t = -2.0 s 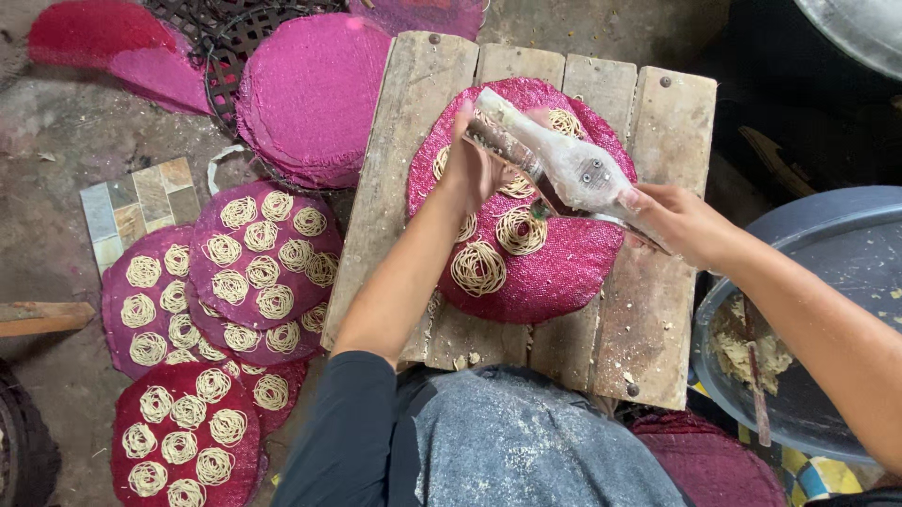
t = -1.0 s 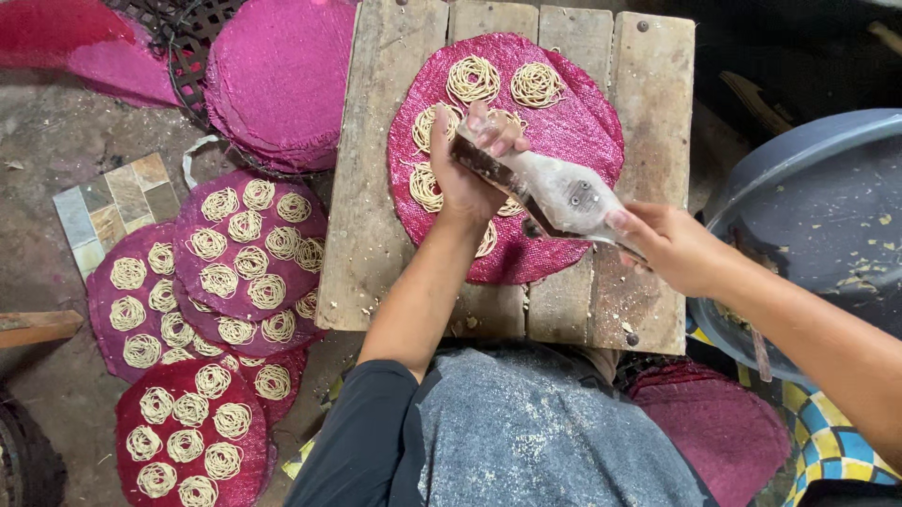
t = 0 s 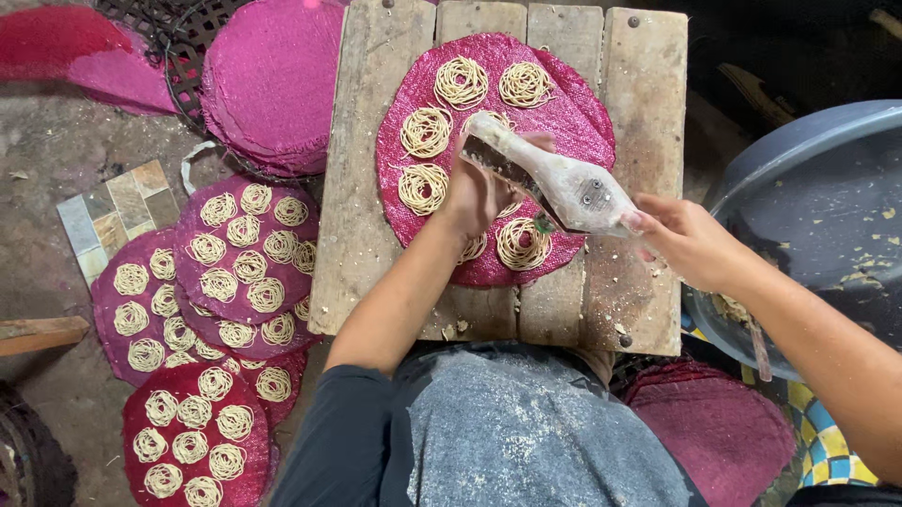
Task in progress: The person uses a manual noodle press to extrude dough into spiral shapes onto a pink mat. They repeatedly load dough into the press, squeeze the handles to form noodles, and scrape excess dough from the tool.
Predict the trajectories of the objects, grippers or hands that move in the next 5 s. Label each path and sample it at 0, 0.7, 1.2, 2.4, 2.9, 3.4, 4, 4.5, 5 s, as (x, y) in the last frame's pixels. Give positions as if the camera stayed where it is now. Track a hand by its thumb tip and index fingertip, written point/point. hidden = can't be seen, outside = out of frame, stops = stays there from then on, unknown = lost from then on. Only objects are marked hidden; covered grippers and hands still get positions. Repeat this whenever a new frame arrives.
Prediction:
wooden noodle press: (581, 194) (662, 166) (717, 199) (732, 199) (602, 232) (525, 382) (760, 301) (748, 225) (761, 219)
wooden dough spatula: (758, 349) (758, 349) (758, 349) (758, 349) (758, 349) (758, 349) (758, 349) (820, 308) (785, 296)
round crimson mat with noodle spirals: (495, 161) (495, 161) (495, 161) (483, 129) (505, 171) stops
left hand: (468, 134)/(514, 161) (411, 216)/(411, 192) (393, 204)/(376, 198) (604, 152)/(602, 143) (574, 236)/(594, 184) (510, 362)/(532, 334) (656, 313)/(673, 318) (731, 262)/(738, 237) (746, 259)/(750, 236)
right hand: (626, 218)/(615, 219) (697, 237)/(655, 224) (720, 259)/(665, 225) (709, 255)/(670, 220) (628, 290)/(622, 242) (609, 404)/(620, 364) (893, 312)/outside (793, 348)/(799, 331) (763, 337)/(761, 344)

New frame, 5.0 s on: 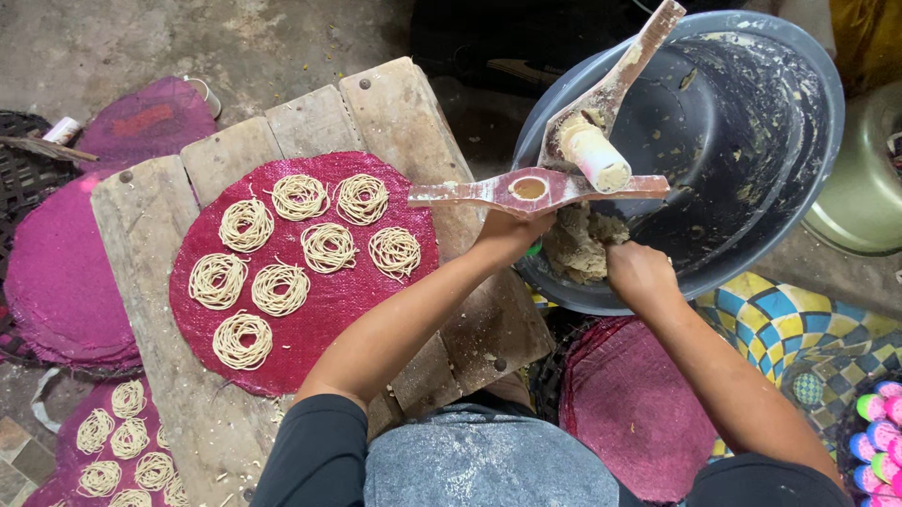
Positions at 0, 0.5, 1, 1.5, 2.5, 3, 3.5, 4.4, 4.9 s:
wooden noodle press: (547, 180) (524, 164) (356, 288) (290, 306) (269, 308) (213, 287) (261, 247) (314, 376) (312, 330)
wooden dough spatula: (600, 232) (596, 271) (485, 262) (356, 283) (328, 294) (346, 310) (408, 292) hidden hidden
left hand: (553, 219)/(550, 197) (534, 200)/(535, 184) (394, 312)/(376, 269) (329, 332)/(308, 289) (286, 318)/(257, 275) (259, 285)/(142, 242) (295, 258)/(235, 224) (352, 385)/(333, 359) (337, 368)/(328, 324)
right hand: (620, 264)/(624, 270) (613, 292)/(605, 277) (512, 273)/(498, 266) (376, 304)/(355, 271) (365, 301)/(344, 281) (376, 329)/(341, 298) (435, 329)/(412, 297) (348, 398)/(290, 350) (331, 339)/(298, 281)

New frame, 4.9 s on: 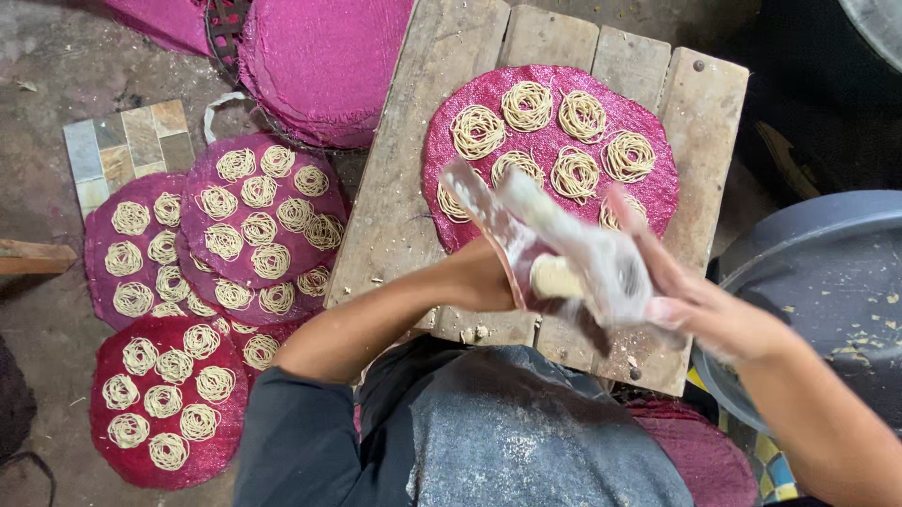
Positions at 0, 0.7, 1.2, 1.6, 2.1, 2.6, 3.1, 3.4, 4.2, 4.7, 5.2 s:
wooden noodle press: (581, 270) (571, 202) (566, 195) (582, 184) (587, 186) (625, 252) (628, 230) (620, 213) (647, 215) (586, 299) (415, 255)
left hand: (560, 311)/(576, 271) (438, 115)/(461, 109) (442, 103)/(465, 97) (459, 94)/(492, 90) (489, 164)/(521, 175) (507, 126)/(568, 122) (514, 114)/(538, 139) (508, 90)/(538, 117) (562, 180)/(574, 190) (574, 303)/(576, 275) (458, 281)/(453, 271)
right hand: (646, 302)/(604, 224) (634, 239)/(635, 245) (616, 229)/(623, 241) (631, 222)/(643, 222) (629, 228)/(620, 222) (684, 267)/(630, 289) (668, 257)/(658, 300) (663, 246)/(646, 279) (682, 253)/(665, 244) (661, 348)/(603, 317) outside

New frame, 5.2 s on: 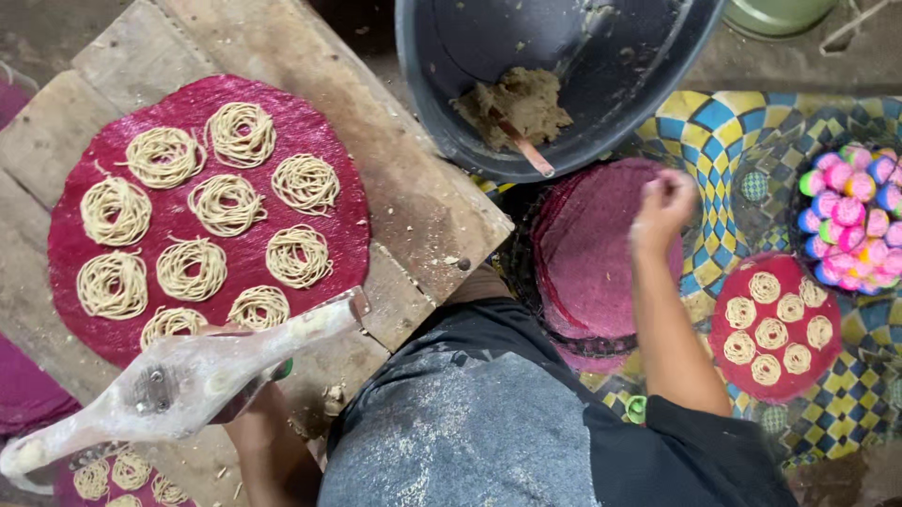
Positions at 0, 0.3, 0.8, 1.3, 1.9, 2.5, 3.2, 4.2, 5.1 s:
wooden noodle press: (176, 383) (184, 364) (170, 334) (92, 410) (79, 465) (84, 332) (107, 222) (93, 202) (27, 191)
round pink-purple mat: (603, 253) (620, 241) (602, 228) (462, 35) (167, 154) (175, 197) stops
left hand: (239, 347)/(239, 338) (247, 353)/(244, 322) (260, 314)/(215, 301) (169, 363)/(129, 367) (148, 406)/(121, 412) (143, 319)/(115, 308) outside outside outside
right hand: (654, 171)/(667, 163) (575, 248)/(581, 246) (545, 217)/(554, 208) (483, 65)/(469, 62) (215, 251)/(186, 241) (115, 199)/(93, 204) (172, 193)/(229, 180) (136, 183)/(167, 150) (95, 146)/(161, 149)

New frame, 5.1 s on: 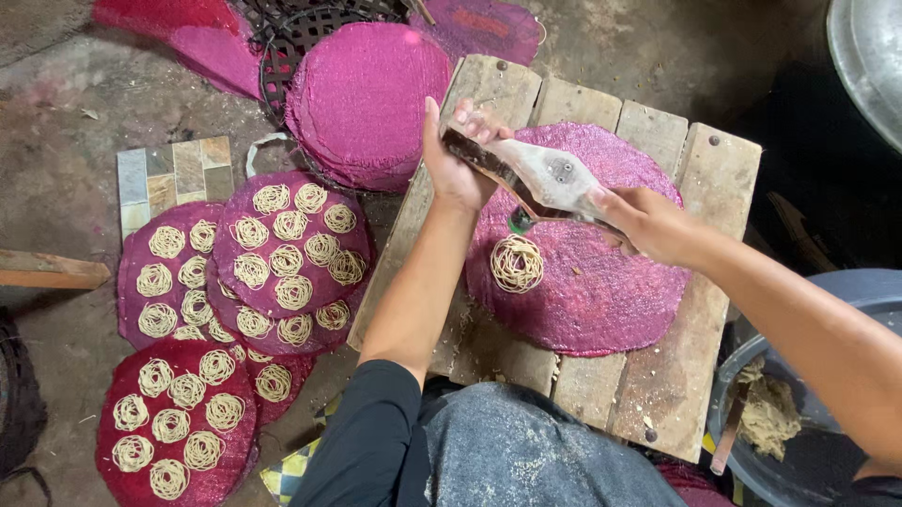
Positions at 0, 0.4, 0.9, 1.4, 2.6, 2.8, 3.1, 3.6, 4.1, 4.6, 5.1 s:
wooden noodle press: (552, 177) (545, 160) (547, 147) (553, 130) (637, 399) (728, 434) (714, 351) (763, 354) (787, 368) (792, 306) (650, 290)
wooden dough spatula: (730, 428) (730, 428) (730, 428) (730, 428) (730, 428) (730, 428) (730, 428) (795, 481) (751, 452) outside (803, 380)
left hand: (422, 95)/(457, 123) (425, 100)/(450, 122) (429, 85)/(459, 94) (484, 127)/(509, 144) (576, 368)/(591, 360) (636, 412)/(656, 419) (692, 384)/(701, 372) (748, 389)/(755, 378) (772, 398)/(786, 375) (783, 337)/(799, 307) (677, 328)/(707, 270)
right hand: (597, 198)/(593, 218) (578, 172)/(587, 189) (584, 156)/(591, 160) (588, 154)/(592, 164) outside/(816, 497) (884, 482)/(889, 471) (729, 438)/(745, 447) (757, 486)/(753, 488) (717, 462)/(710, 466) outside/(780, 503) (807, 390)/(782, 360)

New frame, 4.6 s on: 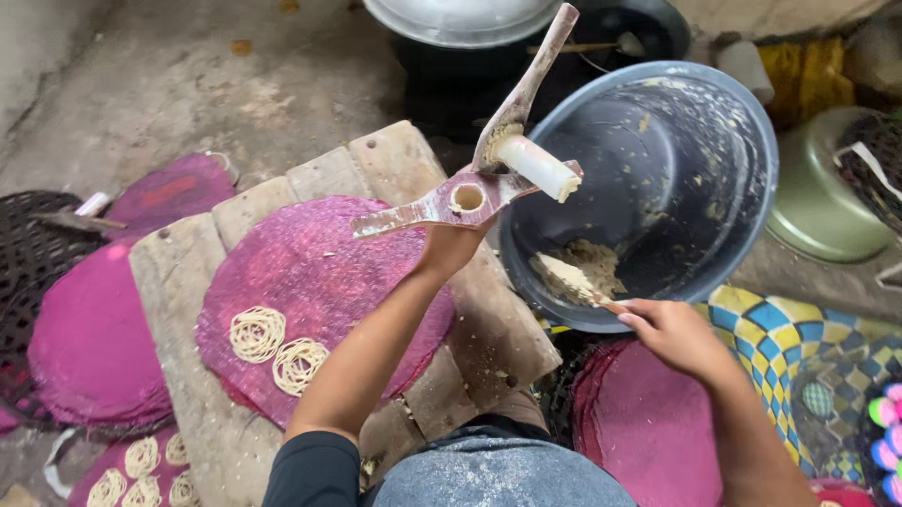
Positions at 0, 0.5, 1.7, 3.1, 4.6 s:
wooden noodle press: (479, 186) (348, 276) (272, 303) (264, 301) (216, 261)
wooden dough spatula: (599, 297) (440, 253) (253, 303) (224, 317) (319, 304)
left hand: (494, 209)/(485, 182) (391, 281)/(362, 231) (311, 311)/(283, 274) (295, 304)/(277, 281) (255, 273)/(170, 245)
right hand: (616, 314)/(612, 303) (490, 242)/(476, 233) (333, 270)/(319, 252) (302, 295)/(272, 275) (383, 315)/(358, 296)

